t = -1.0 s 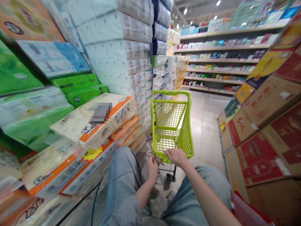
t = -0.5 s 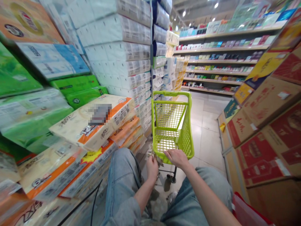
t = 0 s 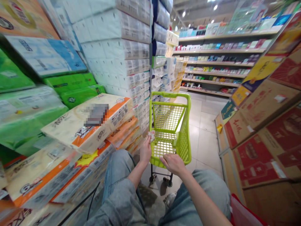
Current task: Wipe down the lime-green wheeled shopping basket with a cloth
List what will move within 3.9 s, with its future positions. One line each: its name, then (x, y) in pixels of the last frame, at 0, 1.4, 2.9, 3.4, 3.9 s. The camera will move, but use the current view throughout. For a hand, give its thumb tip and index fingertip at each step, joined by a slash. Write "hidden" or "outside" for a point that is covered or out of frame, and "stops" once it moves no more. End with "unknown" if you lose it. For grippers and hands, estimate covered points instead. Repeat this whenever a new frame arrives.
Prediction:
crumpled whitish cloth: (151, 136) (149, 140) (152, 139) (153, 124) (158, 137)
left hand: (148, 144)/(151, 136) (148, 144)/(147, 136) (154, 149)/(154, 139) (155, 133)/(154, 122) (159, 141)/(155, 133)
right hand: (161, 158)/(165, 162) (151, 148)/(153, 137) (157, 143)/(158, 139) (161, 144)/(159, 145) (161, 148)/(159, 158)

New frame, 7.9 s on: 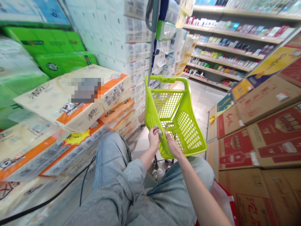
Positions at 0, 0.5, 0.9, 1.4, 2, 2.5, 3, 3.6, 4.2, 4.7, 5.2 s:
crumpled whitish cloth: (158, 132) (158, 137) (158, 140) (159, 146) (155, 129) (157, 135) (159, 116) (163, 124) (157, 107) (166, 116) (156, 107)
left hand: (158, 133)/(158, 130) (160, 141)/(161, 135) (161, 145)/(161, 139) (161, 150)/(164, 145) (158, 131)/(160, 129) (159, 139)/(163, 137) (158, 126)/(164, 123) (162, 132)/(167, 129) (159, 112)/(163, 111) (166, 121)/(169, 119) (157, 113)/(161, 112)

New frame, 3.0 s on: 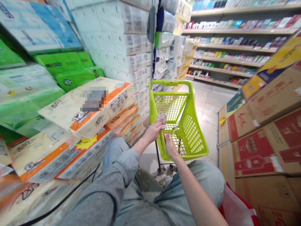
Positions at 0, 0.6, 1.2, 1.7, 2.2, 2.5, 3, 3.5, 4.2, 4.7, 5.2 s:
lime-green wheeled shopping basket: (178, 122) (178, 123) (180, 123) (181, 122) (179, 122) (178, 122) (175, 122) (175, 121) (175, 120) (171, 119) (171, 118)
crumpled whitish cloth: (162, 119) (166, 128) (159, 111) (169, 120) (158, 111) (155, 108) (146, 110) (153, 118) (170, 135) (152, 123) (143, 117)
left hand: (161, 130)/(167, 126) (166, 135)/(171, 132) (161, 116)/(165, 115) (169, 124)/(172, 122) (160, 116)/(164, 115) (152, 112)/(156, 108) (146, 113)/(147, 111) (157, 121)/(159, 119) (172, 138)/(173, 136) (153, 123)/(154, 121) (145, 120)/(146, 117)

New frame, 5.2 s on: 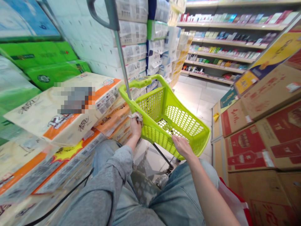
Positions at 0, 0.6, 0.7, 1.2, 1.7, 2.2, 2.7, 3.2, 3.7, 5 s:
lime-green wheeled shopping basket: (166, 118) (166, 117) (167, 118) (168, 119) (167, 122) (170, 123) (171, 123) (175, 124) (178, 124) (175, 120)
crumpled whitish cloth: (136, 117) (139, 126) (139, 126) (152, 128) (138, 117) (153, 127) (138, 109) (133, 99) (137, 99) (139, 115)
left hand: (139, 120)/(139, 117) (140, 128)/(142, 124) (141, 127)/(143, 124) (155, 131)/(157, 129) (144, 121)/(145, 117) (156, 130)/(159, 127) (135, 115)/(138, 110) (138, 107)/(139, 104) (141, 107)/(140, 109) (142, 121)/(144, 120)
right hand: (173, 137)/(173, 143) (173, 137)/(173, 143) (173, 137)/(172, 143) (174, 137)/(173, 142) (175, 138)/(175, 143) (178, 136)/(178, 142) (181, 134)/(182, 142) (189, 133)/(191, 142) (194, 130)/(192, 135) (158, 112)/(161, 123)

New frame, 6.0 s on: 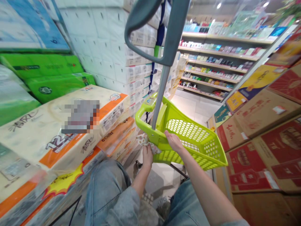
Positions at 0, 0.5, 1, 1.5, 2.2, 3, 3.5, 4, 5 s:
lime-green wheeled shopping basket: (181, 138) (185, 143) (188, 144) (190, 144) (193, 146) (195, 147) (194, 147) stops
crumpled whitish cloth: (146, 143) (148, 121) (148, 123) (145, 117) (143, 119) (174, 122) (162, 141) (165, 133) (172, 112)
left hand: (148, 145)/(151, 145) (158, 124)/(153, 124) (153, 129)/(152, 125) (142, 119)/(140, 105) (139, 112)/(141, 111) (183, 109)/(178, 118) (172, 133)/(168, 133) unknown
right hand: (165, 131)/(164, 140) (164, 131)/(164, 142) (165, 132)/(167, 143) (167, 133)/(168, 143) (168, 134)/(167, 143) (174, 136)/(173, 145) (174, 135)/(172, 144) (171, 136)/(169, 145) (171, 136)/(168, 145)

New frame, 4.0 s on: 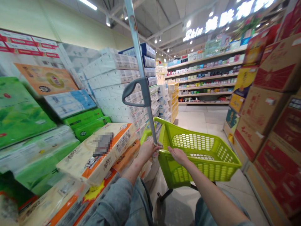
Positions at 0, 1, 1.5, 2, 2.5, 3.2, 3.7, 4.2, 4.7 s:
lime-green wheeled shopping basket: (190, 154) (190, 155) (189, 155) (188, 154) (186, 154) (187, 152) (187, 151) (184, 149) (184, 148)
crumpled whitish cloth: (157, 143) (154, 127) (152, 126) (150, 125) (156, 136) (146, 142) (149, 144) (137, 151) hidden
right hand: (168, 147)/(172, 157) (168, 147)/(171, 157) (167, 147)/(171, 157) (168, 147)/(171, 157) (168, 148)/(172, 157) (167, 148)/(171, 158) (170, 148)/(173, 158) (174, 145)/(174, 154) (177, 146)/(178, 155)

